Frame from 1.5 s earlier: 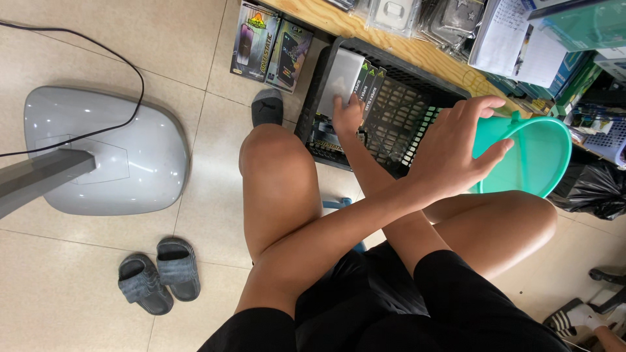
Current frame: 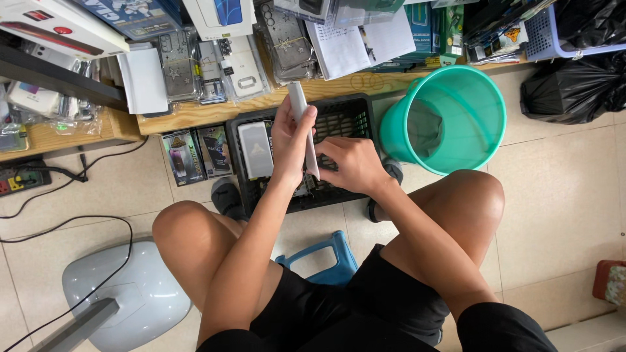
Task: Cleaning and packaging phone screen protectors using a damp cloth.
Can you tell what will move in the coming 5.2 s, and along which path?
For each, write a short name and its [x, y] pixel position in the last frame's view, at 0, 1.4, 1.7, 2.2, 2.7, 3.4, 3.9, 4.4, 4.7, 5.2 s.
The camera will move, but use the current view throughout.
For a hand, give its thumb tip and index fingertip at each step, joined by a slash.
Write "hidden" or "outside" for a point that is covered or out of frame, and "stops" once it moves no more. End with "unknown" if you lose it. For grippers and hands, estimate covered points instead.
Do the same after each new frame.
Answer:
translucent white sleeve: [304, 127] [325, 153] [286, 131] [303, 102] [280, 113] [281, 104] [306, 121] [288, 122] [287, 120] [291, 124]
black Super Glass screen protector: hidden [421, 72] [358, 113] [334, 123] [314, 131] [307, 144] [321, 107] [307, 113] [308, 113] [311, 117]
left hand: [315, 110]/[294, 97] [347, 169]/[320, 112] [282, 111]/[257, 95] [326, 115]/[318, 115] [284, 106]/[294, 135] [296, 99]/[284, 105] [287, 114]/[310, 116] [290, 110]/[302, 117] [291, 110]/[302, 107] [308, 115]/[308, 108]
right hand: [310, 168]/[315, 156] [458, 74]/[422, 42] [392, 94]/[338, 103] [357, 111]/[332, 119] [335, 118]/[309, 128] [325, 130]/[300, 148] [325, 125]/[333, 102] [328, 129]/[332, 102] [326, 131]/[332, 105] [311, 141]/[331, 107]

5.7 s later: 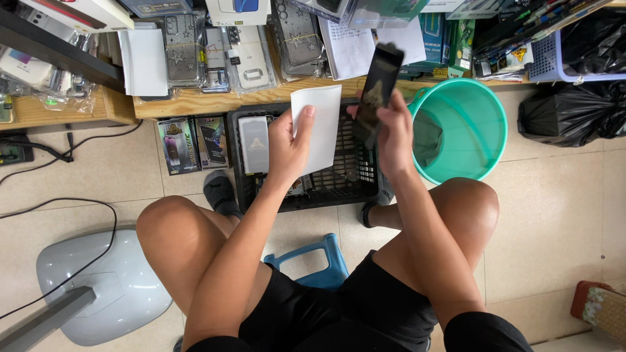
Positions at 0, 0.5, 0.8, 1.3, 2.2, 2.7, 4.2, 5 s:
translucent white sleeve: [317, 129] [340, 150] [344, 167] [339, 162] [334, 112] [333, 151] [321, 130] [321, 130]
black Super Glass screen protector: [377, 95] [411, 84] [389, 93] [362, 114] hidden hidden hidden hidden
translucent white sleeve: [254, 145] [254, 145] [254, 145] [254, 145] [254, 145] [254, 145] [232, 143] [275, 108]
left hand: [310, 111]/[315, 135] [349, 144]/[329, 159] [359, 159]/[337, 169] [347, 144]/[340, 158] [291, 111]/[281, 88] [304, 123]/[310, 118] [344, 160]/[347, 155] [323, 129]/[291, 98]
right hand: [381, 112]/[373, 87] [442, 90]/[390, 69] [417, 98]/[371, 80] [417, 102]/[372, 92] [342, 124]/[343, 128] [338, 151]/[338, 151] [249, 155]/[264, 153] [335, 118]/[337, 114]

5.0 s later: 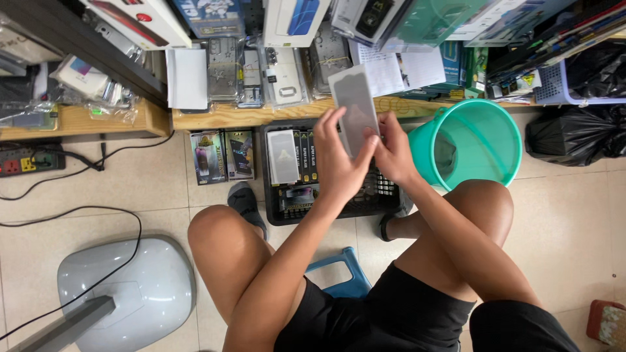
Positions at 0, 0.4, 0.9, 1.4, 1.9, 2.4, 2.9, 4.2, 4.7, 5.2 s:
translucent white sleeve: [355, 110] [396, 135] [454, 126] [467, 125] [484, 147] [414, 117] [434, 78] [396, 101] [398, 103] [395, 111]
black Super Glass screen protector: hidden hidden [380, 107] [393, 127] [431, 118] [400, 132] [371, 140] [362, 118] [366, 123] [368, 136]
left hand: [374, 135]/[342, 109] [372, 126]/[332, 109] [392, 148]/[358, 111] [383, 167]/[371, 121] [399, 198]/[392, 144] [342, 125]/[349, 124] [354, 113]/[355, 133] [343, 121]/[353, 115] [347, 113]/[348, 115] [351, 121]/[352, 134]
right hand: [372, 130]/[373, 127] [355, 189]/[363, 150] [378, 161]/[390, 163] [412, 125]/[409, 126] [446, 138]/[430, 98] [427, 119]/[390, 116] [393, 128]/[355, 146] [361, 146]/[378, 118] [375, 142]/[389, 118] [367, 152]/[375, 132]

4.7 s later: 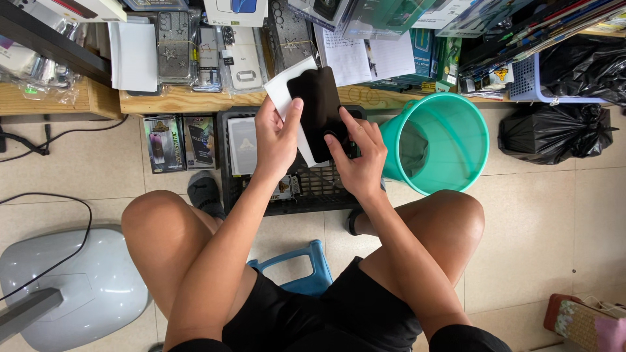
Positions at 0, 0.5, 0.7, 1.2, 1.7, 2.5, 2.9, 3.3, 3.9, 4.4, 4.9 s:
translucent white sleeve: [291, 103] [297, 112] [296, 112] [295, 110] [290, 107] [310, 130] [337, 160] [338, 169] [336, 176] [333, 168] [325, 156]
black Super Glass screen protector: [319, 114] [322, 130] [323, 130] [321, 131] [318, 128] [380, 112] [418, 102] [419, 104] [381, 117] [356, 130] hidden
left hand: [297, 103]/[300, 106] [304, 112]/[306, 126] [306, 110]/[307, 127] [302, 113]/[304, 129] [300, 111]/[303, 124] [306, 115]/[310, 124] [345, 150]/[309, 158] [349, 154]/[321, 165] [351, 157]/[338, 170] [344, 143]/[339, 156] [329, 133]/[330, 143]
right hand: [330, 136]/[343, 110] [320, 146]/[328, 126] [322, 148]/[336, 118] [323, 149]/[345, 133] [345, 132]/[342, 115] [362, 121]/[376, 90] [450, 107]/[397, 84] [449, 111]/[400, 93] [421, 120]/[393, 83] [412, 118]/[356, 110] [366, 129]/[343, 123]

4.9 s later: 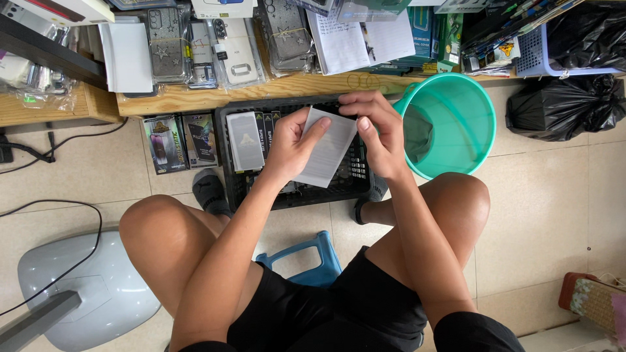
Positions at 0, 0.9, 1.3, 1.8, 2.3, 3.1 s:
translucent white sleeve: [324, 148] [316, 111] [301, 115] [307, 145] [317, 132] [312, 127]
left hand: [328, 124]/[329, 134] [304, 109]/[311, 97] [291, 108]/[294, 93] [292, 112]/[279, 99] [370, 196]/[370, 189] [371, 189]/[370, 181]
right hand: [364, 118]/[340, 113] [323, 132]/[348, 97] [289, 147]/[312, 111] [297, 163]/[312, 146] [309, 144]/[326, 129] [302, 139]/[321, 122]

